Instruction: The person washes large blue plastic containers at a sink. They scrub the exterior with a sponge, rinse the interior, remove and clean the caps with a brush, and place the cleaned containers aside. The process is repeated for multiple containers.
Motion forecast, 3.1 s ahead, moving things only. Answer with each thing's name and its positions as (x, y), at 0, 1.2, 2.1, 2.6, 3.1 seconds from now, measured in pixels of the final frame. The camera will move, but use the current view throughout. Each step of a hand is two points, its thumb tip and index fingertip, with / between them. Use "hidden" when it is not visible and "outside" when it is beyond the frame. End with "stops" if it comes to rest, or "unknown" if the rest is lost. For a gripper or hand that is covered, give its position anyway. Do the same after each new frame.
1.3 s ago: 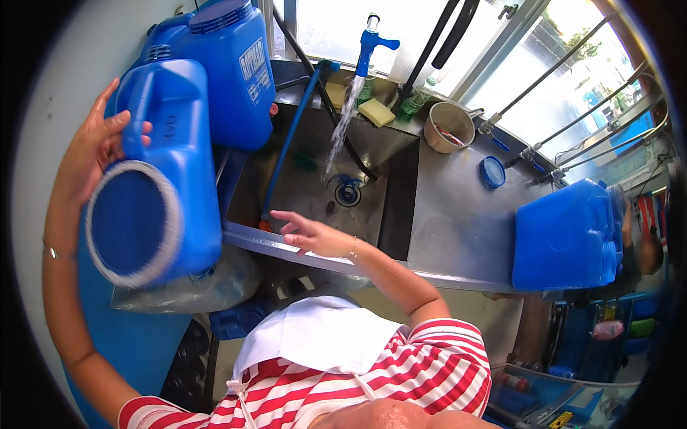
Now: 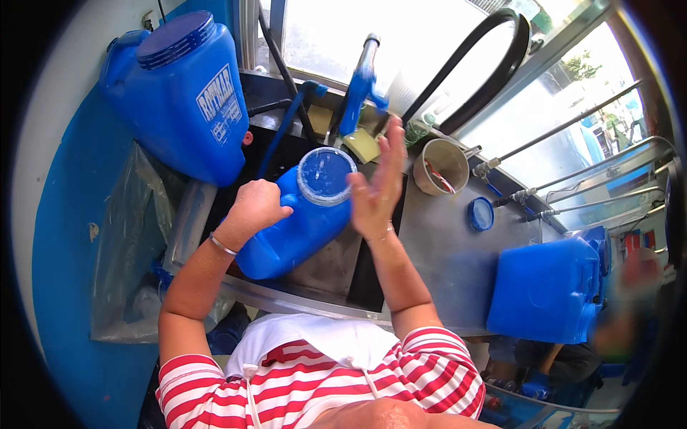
blue plastic container with white-rimmed lid: (295, 220) (304, 211) (297, 211) (293, 205) (309, 210)
green dish soap bottle: (415, 131) (346, 198) (416, 137) (405, 136) (405, 136)
left hand: (288, 212)/(271, 208) (308, 180)/(298, 194) (290, 187)/(283, 203) (285, 182)/(279, 198) (324, 200)/(309, 190)
right hand: (359, 167)/(397, 129) (356, 205)/(338, 195) (401, 141)/(423, 143) (360, 148)/(365, 147) (301, 234)/(287, 213)

